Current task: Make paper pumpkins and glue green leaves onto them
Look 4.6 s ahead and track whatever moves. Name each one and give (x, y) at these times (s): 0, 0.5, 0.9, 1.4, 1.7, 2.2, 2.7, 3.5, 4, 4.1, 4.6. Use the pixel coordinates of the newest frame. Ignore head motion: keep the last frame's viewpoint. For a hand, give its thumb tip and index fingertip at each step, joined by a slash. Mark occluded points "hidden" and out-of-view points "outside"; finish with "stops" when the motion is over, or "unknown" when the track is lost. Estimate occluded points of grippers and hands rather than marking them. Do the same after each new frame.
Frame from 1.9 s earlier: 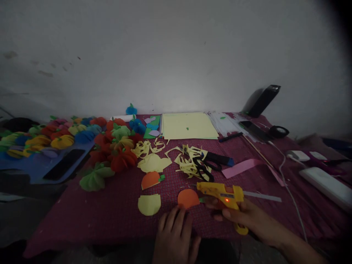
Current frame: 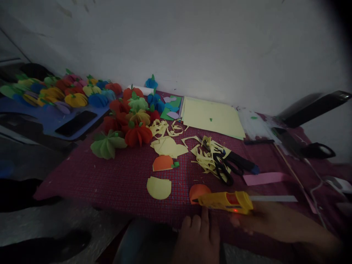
yellow hot glue gun: (229, 202) (227, 204) (226, 202) (224, 196) (223, 196) (226, 203) (224, 198) (227, 190) (233, 190) (234, 191) (239, 193)
right hand: (231, 218)/(237, 224) (231, 218)/(236, 224) (229, 216)/(237, 224) (227, 207)/(227, 213) (227, 207)/(228, 212) (230, 215)/(228, 214) (227, 210)/(228, 213) (229, 201)/(230, 207) (236, 200)/(236, 206) (237, 202)/(236, 206) (241, 204)/(241, 210)

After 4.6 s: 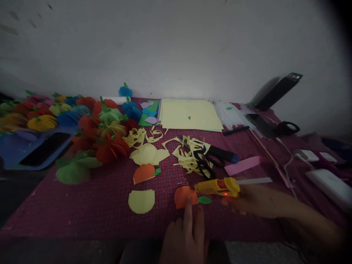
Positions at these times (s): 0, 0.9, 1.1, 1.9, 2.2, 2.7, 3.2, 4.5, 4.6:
yellow hot glue gun: (219, 188) (227, 198) (230, 201) (224, 192) (225, 192) (230, 200) (228, 199) (210, 188) (208, 188)
right hand: (221, 198)/(224, 203) (230, 209)/(240, 219) (233, 213)/(238, 218) (227, 203)/(232, 209) (226, 203)/(227, 206) (234, 213)/(235, 213) (232, 213)/(237, 218) (211, 200)/(209, 197) (210, 201)/(208, 198)

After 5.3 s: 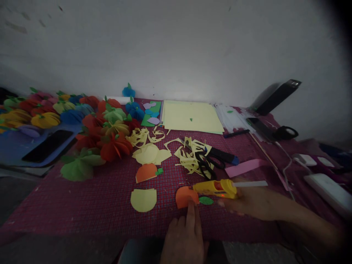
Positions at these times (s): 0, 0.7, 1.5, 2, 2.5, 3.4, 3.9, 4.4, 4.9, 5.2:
yellow hot glue gun: (217, 189) (204, 189) (202, 198) (201, 197) (202, 186) (237, 211) (248, 222) (250, 208) (249, 200) (249, 200)
left hand: (198, 238)/(196, 207) (204, 238)/(196, 207) (196, 231)/(195, 210) (197, 229)/(195, 209) (195, 232)/(195, 208) (168, 228)/(171, 213) (139, 207)/(145, 192) (139, 206)/(142, 194) (139, 207)/(140, 198) (141, 208)/(144, 199)
right hand: (220, 201)/(223, 206) (207, 201)/(216, 206) (211, 216)/(212, 213) (209, 212)/(211, 211) (207, 200)/(216, 205) (250, 216)/(226, 196) (258, 229)/(236, 203) (258, 213)/(244, 190) (238, 219)/(227, 198) (179, 221)/(172, 197)

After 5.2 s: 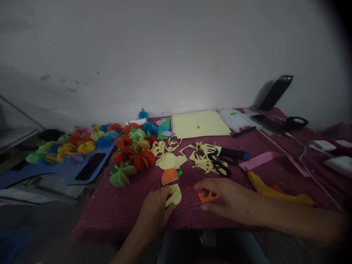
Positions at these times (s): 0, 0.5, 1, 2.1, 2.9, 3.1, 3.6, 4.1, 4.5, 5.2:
yellow paper pumpkin cutout: (174, 194) (191, 187) (212, 191) (210, 190) (210, 191) (210, 191) (209, 191) (209, 192) stops
left hand: (171, 205)/(172, 197) (180, 191)/(180, 179) (209, 195)/(199, 180) (190, 197)/(196, 193) (194, 203)/(203, 199) (196, 204)/(204, 199) (197, 205)/(206, 200) (197, 204)/(206, 201) (193, 203)/(201, 197) (193, 201)/(198, 184)
right hand: (204, 205)/(195, 189) (204, 185)/(196, 187) (223, 188)/(217, 183) (215, 186)/(215, 189) (215, 186)/(214, 189) stops

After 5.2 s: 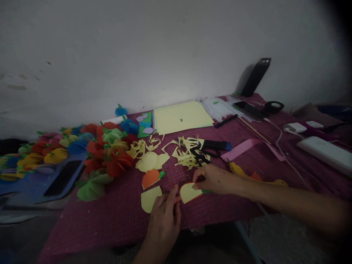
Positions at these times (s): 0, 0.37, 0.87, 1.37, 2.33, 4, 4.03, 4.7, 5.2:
black-handled scissors: (199, 156) (199, 156) (199, 156) (199, 156) (199, 156) (199, 156) (199, 156) (202, 156) (204, 148)
left hand: (175, 204)/(178, 185) (175, 204)/(179, 186) (187, 209)/(195, 201) (192, 211)/(198, 203) (191, 212)/(197, 199) (209, 237)/(202, 193) (209, 238)/(203, 193) (196, 175)/(198, 165) (179, 162)/(183, 159)
right hand: (195, 187)/(195, 188) (195, 187)/(194, 188) (195, 187)/(195, 188) (194, 188)/(195, 188) (199, 190)/(201, 197) (282, 198)/(252, 178) (281, 198)/(252, 177) (211, 159)/(208, 153) (211, 156)/(203, 150)

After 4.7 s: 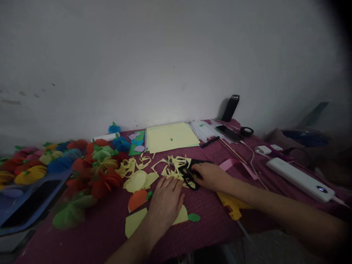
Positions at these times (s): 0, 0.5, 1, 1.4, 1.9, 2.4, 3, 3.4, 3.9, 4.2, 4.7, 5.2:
orange paper pumpkin with green leaf: (180, 216) (180, 216) (180, 216) (180, 216) (208, 193) (208, 192) (190, 198) (181, 218) stops
yellow paper pumpkin cutout: (180, 215) (180, 215) (180, 215) (180, 215) (208, 192) (208, 192) hidden hidden hidden hidden hidden hidden
black-handled scissors: (189, 175) (191, 167) (231, 160) (219, 164) (249, 127) (240, 141) (225, 149) (222, 150) (225, 152) stops
pile of yellow paper scraps: (175, 169) (177, 173) (177, 176) (178, 173) (179, 175) (179, 175) (179, 175) (179, 175) (179, 175) (171, 170) stops
left hand: (182, 194)/(185, 184) (167, 181)/(171, 178) (167, 181)/(170, 174) (178, 191)/(183, 185) (208, 197)/(209, 181) (206, 197)/(209, 182) (184, 195)/(188, 196) (172, 213)/(179, 216) (169, 212)/(179, 203) (168, 214)/(176, 203) (183, 249)/(186, 232) (187, 254)/(186, 235)
right hand: (196, 178)/(194, 172) (196, 175)/(190, 169) (236, 165)/(218, 163) (227, 173)/(210, 165) (282, 147)/(239, 128) (242, 147)/(233, 139) (233, 151)/(223, 148) (222, 153)/(214, 148) (200, 200)/(193, 203) (184, 184)/(178, 185) (182, 185)/(176, 180) (182, 216)/(179, 211)

